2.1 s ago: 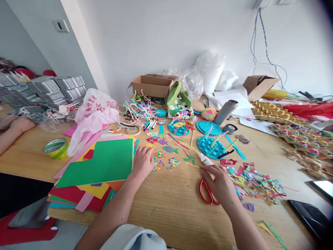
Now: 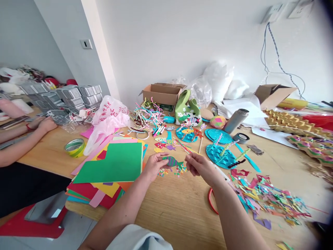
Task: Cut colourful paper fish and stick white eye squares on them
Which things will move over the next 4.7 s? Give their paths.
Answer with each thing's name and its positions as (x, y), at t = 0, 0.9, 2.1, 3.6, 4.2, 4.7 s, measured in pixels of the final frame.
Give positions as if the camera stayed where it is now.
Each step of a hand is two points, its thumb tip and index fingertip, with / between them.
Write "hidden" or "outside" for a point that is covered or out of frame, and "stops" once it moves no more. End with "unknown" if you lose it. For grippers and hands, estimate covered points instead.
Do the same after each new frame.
red-handled scissors: (212, 199) (212, 199) hidden (183, 183) stops
left hand: (171, 160)/(169, 154) (176, 168)/(175, 166) (175, 164)/(173, 165) (177, 169)/(176, 170) stops
right hand: (185, 155)/(187, 163) (176, 162)/(176, 168) unknown

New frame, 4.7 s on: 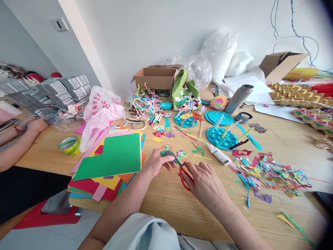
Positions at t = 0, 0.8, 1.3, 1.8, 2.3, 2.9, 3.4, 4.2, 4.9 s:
green striped paper fish: (169, 154) (169, 154) (169, 155) (169, 155) (176, 160) (177, 166) (179, 163) (177, 175) (177, 175)
red-handled scissors: (183, 172) (184, 173) (186, 172) (206, 176) (218, 189) (227, 192) stops
left hand: (176, 158)/(175, 160) (176, 159)/(175, 160) (176, 159)/(175, 161) (175, 157)/(174, 159) (179, 160)/(180, 163) (181, 160)/(180, 162) (180, 157)/(178, 163) (172, 148)/(173, 148) (168, 147)/(168, 142)
right hand: (183, 172)/(186, 171) (183, 172)/(187, 175) (184, 171)/(189, 175) (204, 175)/(213, 181) (210, 177)/(210, 176) (182, 165)/(185, 167) (180, 162)/(184, 166) (199, 180)/(186, 171) (179, 201)/(177, 173)

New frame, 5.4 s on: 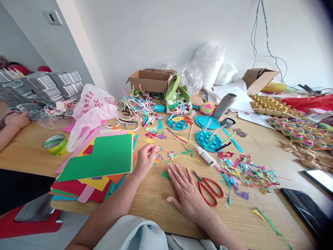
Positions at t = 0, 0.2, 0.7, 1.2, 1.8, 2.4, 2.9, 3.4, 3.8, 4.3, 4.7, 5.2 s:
left hand: (158, 147)/(158, 150) (156, 145)/(157, 151) (155, 143)/(157, 152) (157, 146)/(158, 149) (159, 149)/(161, 152) (158, 148)/(158, 152) (145, 140)/(146, 148) (85, 176)/(82, 197) outside unknown
right hand: (167, 198)/(167, 172) (167, 198)/(167, 171) (168, 197)/(167, 172) (167, 198)/(167, 172) (171, 194)/(174, 171) (173, 193)/(175, 172) (176, 193)/(177, 172) (184, 197)/(181, 177) (189, 199)/(184, 182) (188, 191)/(186, 191) (188, 186)/(187, 189) (181, 196)/(185, 205)

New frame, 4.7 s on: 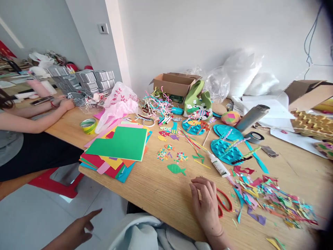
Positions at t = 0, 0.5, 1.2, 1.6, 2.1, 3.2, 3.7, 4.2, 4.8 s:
thin white tape roll: (148, 122) (148, 122) (148, 122) (148, 122) (148, 122) (174, 131) (147, 118) (144, 122) (141, 119)
pale pink pipe cleaner: hidden hidden hidden hidden hidden (170, 124) (175, 139) (166, 133) (157, 126)
left hand: (90, 235)/(101, 218) (114, 209)/(102, 226) (129, 178)/(128, 188) (141, 174)/(140, 175) (146, 142)/(147, 141) (173, 136)/(171, 136) (148, 123)/(146, 123) (143, 124)/(142, 125) (139, 123)/(140, 124)
right hand: (193, 186)/(191, 187) (184, 193)/(187, 202) (185, 190)/(182, 195) (184, 189)/(181, 192) (179, 193)/(183, 198) (211, 181)/(208, 180) (197, 154)/(195, 155) (177, 142)/(177, 145) (162, 131)/(164, 132)

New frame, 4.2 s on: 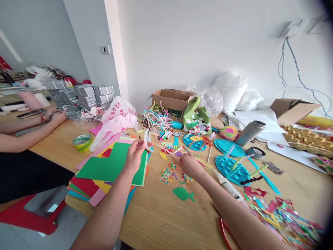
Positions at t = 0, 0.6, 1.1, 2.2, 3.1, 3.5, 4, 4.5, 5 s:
thin white tape roll: (147, 140) (143, 137) (110, 134) (114, 134) (140, 138) (155, 146) (147, 154) stops
pale pink pipe cleaner: (169, 151) (159, 143) (144, 124) (148, 133) stops
left hand: (147, 143)/(145, 143) (142, 142)/(142, 142) (113, 138)/(114, 139) (121, 140)/(121, 141) (145, 146)/(145, 147) (156, 155)/(157, 157) (148, 160)/(150, 162) stops
right hand: (181, 161)/(181, 163) (164, 148)/(166, 149) (148, 125)/(149, 123) (173, 143)/(170, 145) (168, 160)/(162, 157) (183, 174)/(181, 174) (204, 202)/(194, 193) (200, 193)/(185, 183) (193, 186)/(181, 178)

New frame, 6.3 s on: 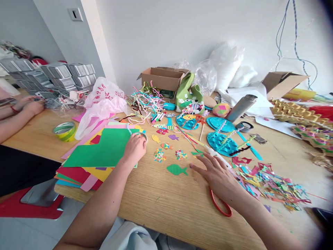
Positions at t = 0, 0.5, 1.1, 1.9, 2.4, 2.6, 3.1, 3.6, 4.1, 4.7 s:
red-handled scissors: (219, 201) (219, 201) (219, 194) (233, 198) (233, 198) (233, 198) (233, 198) (233, 198) (233, 198) hidden
small orange paper fish: (165, 146) (165, 146) (165, 146) (165, 146) (165, 146) (165, 146) (165, 146) (162, 175) (163, 178) (163, 178)
left hand: (144, 143)/(145, 143) (144, 143)/(146, 143) (145, 142)/(146, 143) (146, 142)/(147, 143) (150, 144)/(152, 143) (153, 148)/(158, 146) (151, 148)/(158, 146) (151, 146)/(156, 145) (145, 140)/(149, 138) (144, 140)/(147, 137)
right hand: (205, 172)/(191, 166) (216, 175)/(208, 173) (219, 193)/(224, 198) (179, 183)/(173, 172) (175, 150)/(173, 149) (173, 145)/(172, 145) (172, 144)/(172, 145) (173, 177)/(170, 182) (164, 158)/(160, 158) (159, 142)/(162, 145)

